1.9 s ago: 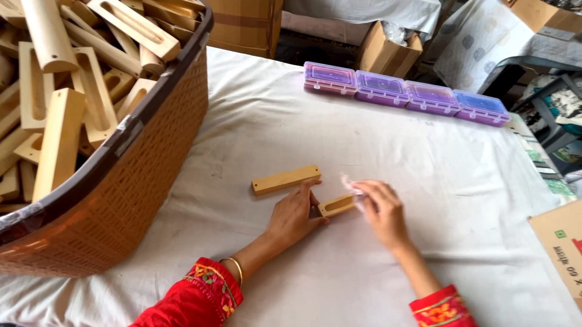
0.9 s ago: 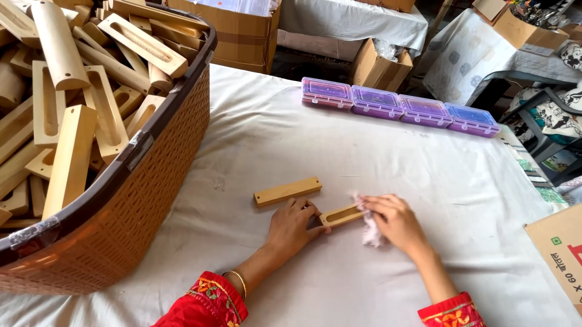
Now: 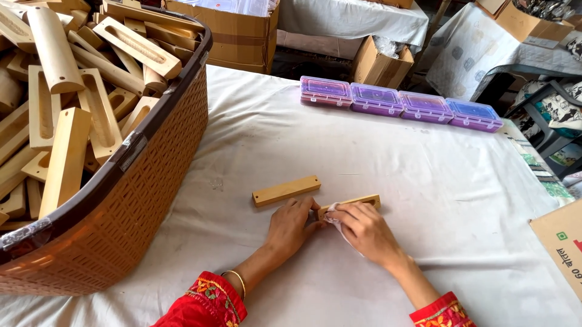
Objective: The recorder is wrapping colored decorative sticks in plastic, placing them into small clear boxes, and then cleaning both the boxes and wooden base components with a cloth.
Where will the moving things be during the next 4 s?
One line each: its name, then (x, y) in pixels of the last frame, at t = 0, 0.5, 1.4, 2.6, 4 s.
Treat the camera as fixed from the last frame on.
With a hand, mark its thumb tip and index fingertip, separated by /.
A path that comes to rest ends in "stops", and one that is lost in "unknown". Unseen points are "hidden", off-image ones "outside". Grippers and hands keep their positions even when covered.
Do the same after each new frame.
small pale pink cloth: (336, 221) (328, 217) (395, 218) (325, 209) (356, 197)
left hand: (323, 225)/(313, 211) (316, 222)/(313, 196) (324, 221)/(317, 210) (320, 228)/(317, 193) (323, 228)/(320, 198)
right hand: (341, 221)/(335, 214) (335, 222)/(329, 212) (398, 205)/(391, 197) (340, 225)/(330, 219) (365, 211)/(355, 201)

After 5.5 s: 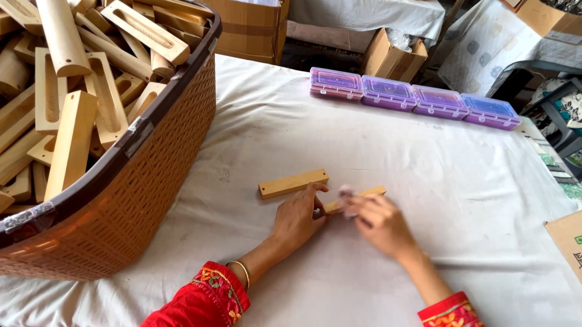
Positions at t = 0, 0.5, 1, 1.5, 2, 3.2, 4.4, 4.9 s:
small pale pink cloth: (346, 200) (337, 202) (397, 182) (374, 195) (374, 190) (342, 202) stops
left hand: (327, 218)/(322, 193) (329, 219)/(324, 193) (334, 215)/(324, 207) (331, 223)/(328, 193) stops
right hand: (356, 219)/(346, 209) (351, 220)/(341, 213) (400, 196)/(391, 183) (374, 209)/(368, 200) (370, 209)/(361, 198) (354, 217)/(347, 204) (362, 215)/(350, 202) (354, 216)/(344, 207)

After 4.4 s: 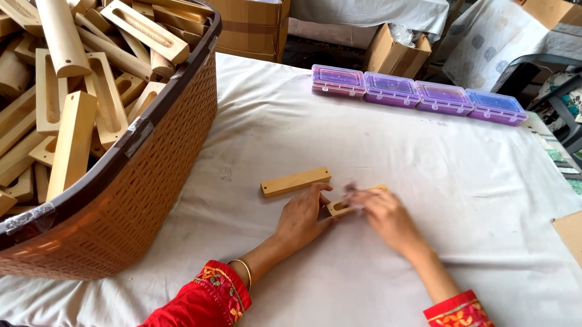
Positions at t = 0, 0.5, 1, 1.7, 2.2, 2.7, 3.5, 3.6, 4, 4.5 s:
small pale pink cloth: (351, 195) (350, 199) (359, 197) (378, 187) (382, 183) (388, 184) (337, 204) (349, 200) (346, 201) (365, 194)
left hand: (334, 220)/(326, 190) (335, 221)/(327, 190) (334, 221)/(329, 192) (335, 220)/(330, 195) (338, 217)/(326, 202) (331, 214)/(324, 205) (333, 216)/(329, 191) (332, 216)/(328, 189) stops
right hand: (366, 213)/(353, 199) (357, 214)/(348, 205) (361, 211)/(354, 199) (378, 207)/(368, 192) (384, 202)/(370, 188) (387, 201)/(377, 187) (349, 217)/(340, 207) (356, 213)/(346, 203) (354, 213)/(345, 200) (367, 208)/(359, 198)

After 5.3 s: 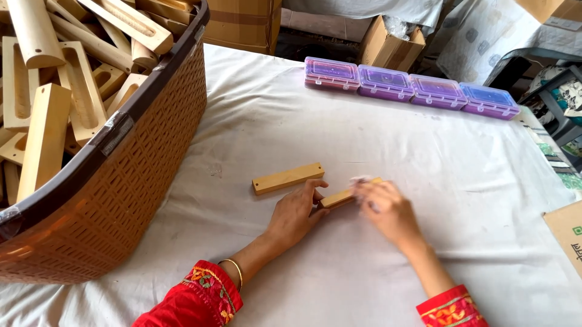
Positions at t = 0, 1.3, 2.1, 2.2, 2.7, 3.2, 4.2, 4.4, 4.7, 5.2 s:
small pale pink cloth: (361, 187) (369, 184) (340, 196) (369, 188) (365, 188) (349, 190) (335, 195) (375, 185) (332, 194) (333, 197)
left hand: (326, 212)/(323, 187) (327, 219)/(321, 186) (326, 218)/(316, 203) (325, 217)/(317, 204) (326, 217)/(317, 205) (321, 214)/(320, 192) (324, 213)/(319, 200) (324, 212)/(319, 200) (327, 217)/(324, 201) (327, 219)/(319, 200)
right hand: (363, 203)/(354, 192) (369, 200)/(360, 188) (351, 212)/(340, 203) (369, 205)/(360, 195) (365, 206)/(356, 197) (356, 207)/(346, 195) (345, 212)/(335, 201) (372, 200)/(363, 188) (348, 208)/(340, 197) (343, 214)/(333, 206)

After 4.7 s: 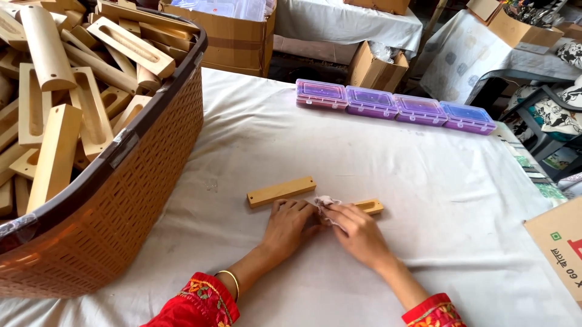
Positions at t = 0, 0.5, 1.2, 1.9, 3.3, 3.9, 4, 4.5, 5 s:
wooden base block with a groove: (353, 209) (352, 210) (343, 213) (345, 207) (342, 205) (340, 210) (337, 212) (339, 211) (340, 207)
small pale pink cloth: (326, 205) (327, 208) (355, 202) (332, 203) (374, 187) (363, 192) (340, 201) (353, 198) (360, 194)
left hand: (322, 228)/(318, 212) (322, 229)/(313, 212) (324, 230)/(314, 214) (324, 227)/(312, 214) (322, 226)/(316, 207) (318, 225)/(315, 199) (320, 225)/(315, 198) (320, 225)/(313, 209) (318, 222)/(312, 206)
right hand: (342, 218)/(333, 207) (336, 224)/(327, 217) (361, 216)/(351, 204) (348, 217)/(336, 206) (374, 204)/(363, 192) (363, 212)/(354, 200) (348, 220)/(338, 208) (359, 215)/(346, 202) (361, 210)/(352, 200)

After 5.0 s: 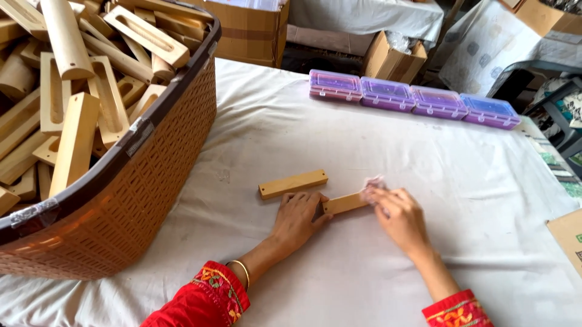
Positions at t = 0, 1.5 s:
small pale pink cloth: (373, 190) (343, 197)
right hand: (373, 206)/(364, 195) (353, 214)/(347, 203)

